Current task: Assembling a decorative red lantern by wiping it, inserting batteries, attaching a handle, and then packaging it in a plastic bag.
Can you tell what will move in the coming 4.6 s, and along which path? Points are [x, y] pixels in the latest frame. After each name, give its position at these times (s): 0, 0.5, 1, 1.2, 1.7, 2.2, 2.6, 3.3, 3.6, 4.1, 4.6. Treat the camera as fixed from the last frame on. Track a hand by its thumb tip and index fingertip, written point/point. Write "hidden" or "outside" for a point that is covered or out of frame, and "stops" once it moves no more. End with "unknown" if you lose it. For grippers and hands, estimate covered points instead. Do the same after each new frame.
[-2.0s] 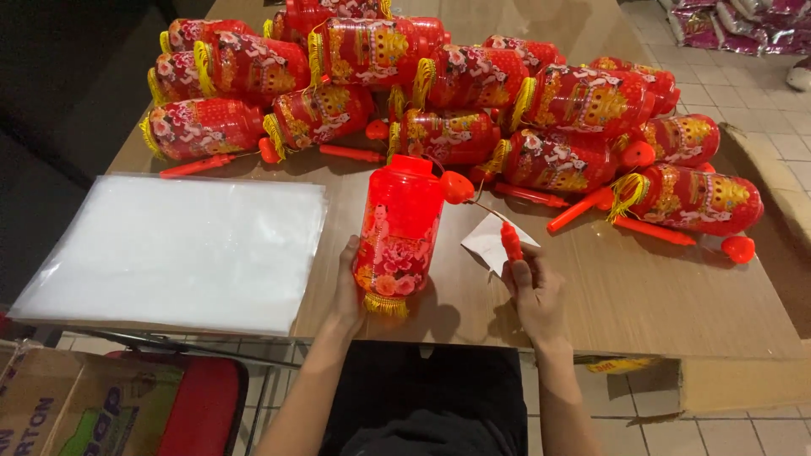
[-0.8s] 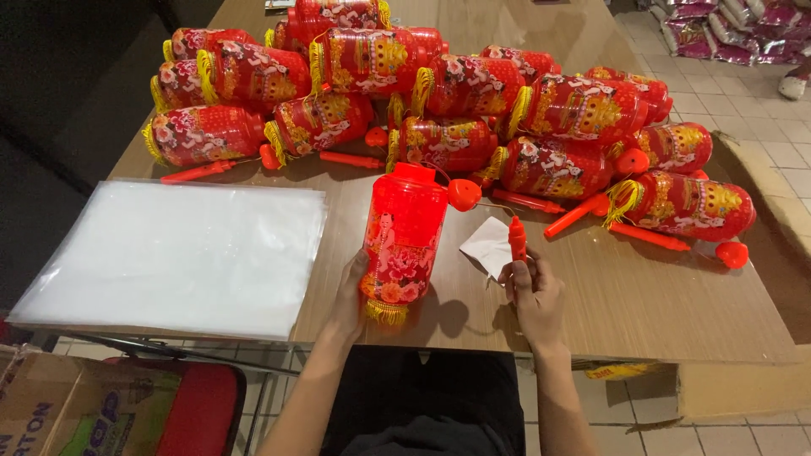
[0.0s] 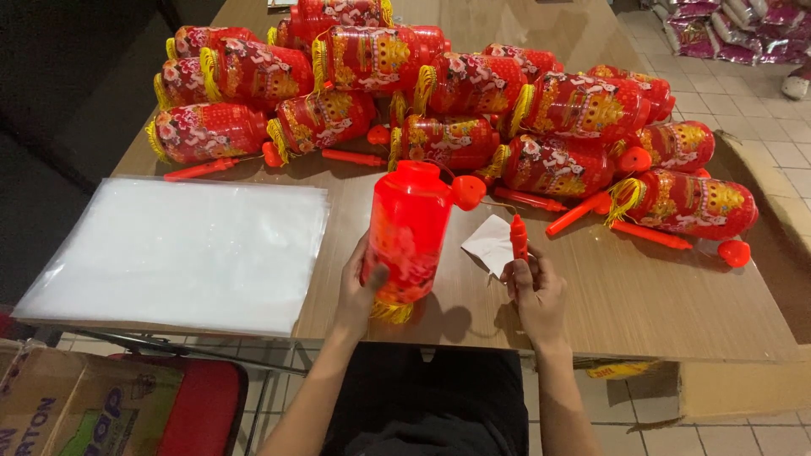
red floral lantern with yellow tassel: [407, 234] [401, 231] [400, 226] [398, 221] [386, 213] [384, 215] stops
red plastic lantern handle: [520, 244] [526, 248] [515, 255] [533, 250] [499, 267] [475, 281] [475, 286] [472, 281] stops
left hand: [388, 267]/[386, 220] [418, 281]/[364, 213] [414, 276]/[360, 213] [387, 260]/[362, 192] [446, 270]/[455, 219] [459, 287]/[456, 265] [459, 298]/[450, 278] [456, 293]/[441, 281] [453, 286]/[436, 275] stops
right hand: [522, 261]/[519, 244] [527, 259]/[516, 247] [518, 263]/[511, 259] [529, 257]/[527, 249] [488, 272]/[506, 247] [479, 282]/[472, 272] [475, 291]/[473, 275] [475, 284]/[471, 270] [469, 295]/[473, 252] [485, 279]/[482, 267] [487, 280]/[484, 271]

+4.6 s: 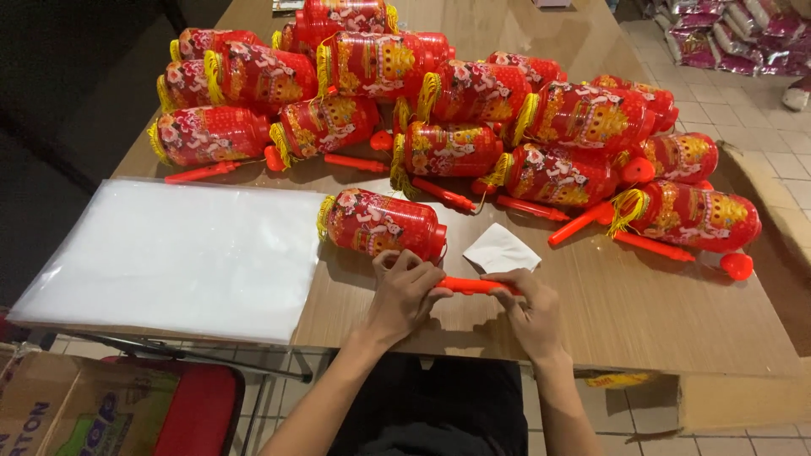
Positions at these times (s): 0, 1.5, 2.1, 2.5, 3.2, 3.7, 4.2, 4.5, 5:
red plastic lantern handle: [478, 286] [485, 289] [471, 278] [449, 266] [423, 263] [426, 275] [432, 280] [439, 278] [486, 291]
blue and white battery: hidden hidden hidden hidden [515, 288] [493, 288] stops
blue and white battery: hidden hidden hidden hidden hidden [513, 273] [502, 289] [497, 285] [496, 283]
left hand: [453, 295]/[440, 284] [451, 297]/[443, 284] [457, 294]/[456, 265] [459, 276]/[450, 255] [418, 261]/[414, 252] [424, 272]/[420, 262] [427, 277]/[424, 268] [430, 282]/[427, 271] [479, 319]/[466, 314]
right hand: [490, 288]/[487, 279] [495, 287]/[518, 255] [477, 289]/[491, 258] [477, 280]/[466, 268] [502, 268]/[497, 266] [495, 277]/[501, 265] [503, 287]/[492, 270] [489, 289]/[487, 266] [473, 304]/[469, 278]

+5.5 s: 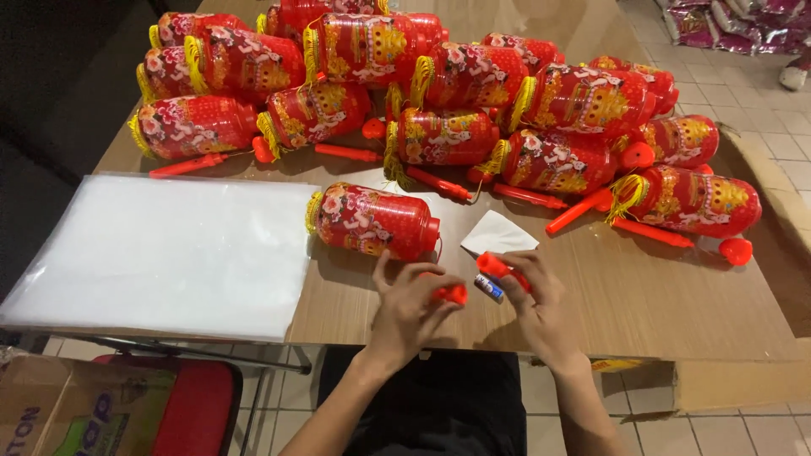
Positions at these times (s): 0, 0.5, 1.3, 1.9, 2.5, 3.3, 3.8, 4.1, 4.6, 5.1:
red plastic lantern handle: [504, 271] [486, 294] [491, 295] [489, 290] [483, 293] [459, 290] [474, 299] stops
clear plastic bag: [162, 257] [162, 257] [162, 257] [162, 257] [162, 257] [162, 257] [162, 257] [178, 257] [280, 244] [304, 237]
left hand: [461, 302]/[458, 284] [463, 302]/[463, 281] [456, 296]/[458, 275] [452, 298]/[452, 277] [451, 300]/[446, 278] [369, 272]/[367, 242] [275, 274]/[277, 269] [203, 266]/[220, 248] [183, 266]/[199, 262] [219, 251]/[233, 249]
right hand: [504, 274]/[495, 258] [495, 299]/[492, 288] [496, 302]/[502, 287] [500, 300]/[506, 283] [497, 292]/[495, 289] [472, 296]/[469, 281] [328, 307]/[331, 298] [261, 257]/[272, 255] [323, 252]/[331, 228] [383, 267]/[410, 194]

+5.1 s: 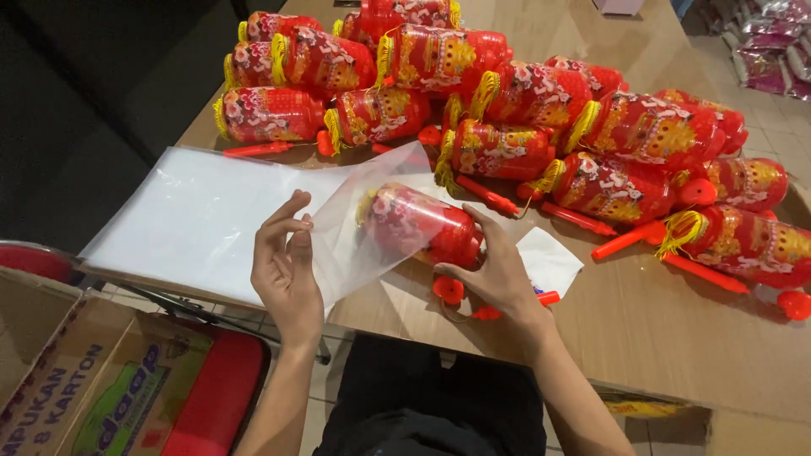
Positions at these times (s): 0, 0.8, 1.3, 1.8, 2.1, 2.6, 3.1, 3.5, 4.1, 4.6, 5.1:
red floral lantern with yellow tassel: [422, 228] [473, 192] [448, 181] [408, 209] [412, 218] [404, 200] [432, 194] [446, 181] [426, 161] [446, 178] [470, 205]
red plastic lantern handle: [520, 305] [558, 321] [550, 314] [538, 291] [532, 279] [523, 263] [577, 215] [490, 222] [493, 207] [510, 214] [526, 226]
clear plastic bag: [361, 228] [352, 210] [364, 204] [388, 231] [404, 237] [398, 222] [405, 208] [435, 206] [465, 169] [473, 153] [493, 158]
left hand: [300, 227]/[309, 228] [311, 204]/[311, 198] [485, 284]/[495, 257] [412, 244]/[404, 182] [426, 275]/[439, 165] [418, 249]/[413, 144] [443, 245]/[433, 137] [479, 233]/[431, 110] [457, 176]/[395, 90] [462, 164]/[408, 92] [490, 210]/[447, 106]
right hand: [431, 267]/[465, 202] [501, 258]/[545, 164] [469, 239]/[508, 142] [442, 246]/[458, 174] [425, 255]/[432, 185] [516, 275]/[516, 236] [611, 198]/[621, 172] [532, 192]/[554, 151] [570, 180]/[653, 77] [564, 112]/[553, 133] [589, 86]/[568, 98]

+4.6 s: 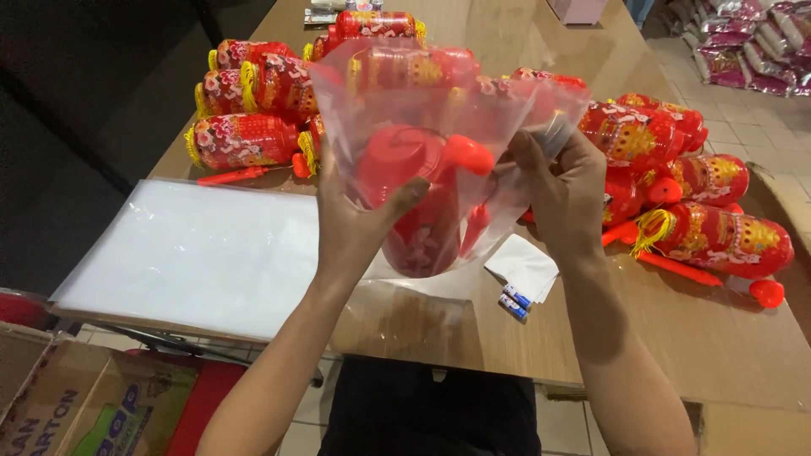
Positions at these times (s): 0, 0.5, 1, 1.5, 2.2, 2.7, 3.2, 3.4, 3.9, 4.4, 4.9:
red floral lantern with yellow tassel: [409, 199] [436, 222] [424, 217] [416, 223] [415, 233] [440, 263] [427, 246] [425, 252] [432, 259] [431, 278] [438, 280]
red plastic lantern handle: [475, 229] [493, 239] [472, 223] [464, 233] [458, 250] [467, 253] [475, 256] [474, 260] [472, 268] hidden hidden
clear plastic bag: [437, 171] [458, 175] [430, 151] [424, 157] [438, 159] [457, 199] [449, 172] [456, 179] [456, 199] [459, 249] [455, 270]
left hand: [420, 187]/[365, 119] [455, 227]/[407, 128] [433, 186]/[392, 139] [418, 185]/[376, 134] [398, 211]/[389, 144] [323, 209]/[402, 230] [356, 194]/[382, 182] [359, 188]/[388, 177] [373, 199]/[387, 185] [380, 245]/[380, 247] [360, 237]/[373, 261]
right hand: [516, 129]/[509, 148] [535, 105]/[520, 115] [460, 230]/[474, 199] [469, 209]/[480, 171] [477, 193]/[492, 192] [503, 184]/[490, 167] [532, 175]/[510, 173] [540, 179]/[514, 173] [527, 186]/[515, 177] [540, 223]/[535, 212] [539, 245]/[538, 259]

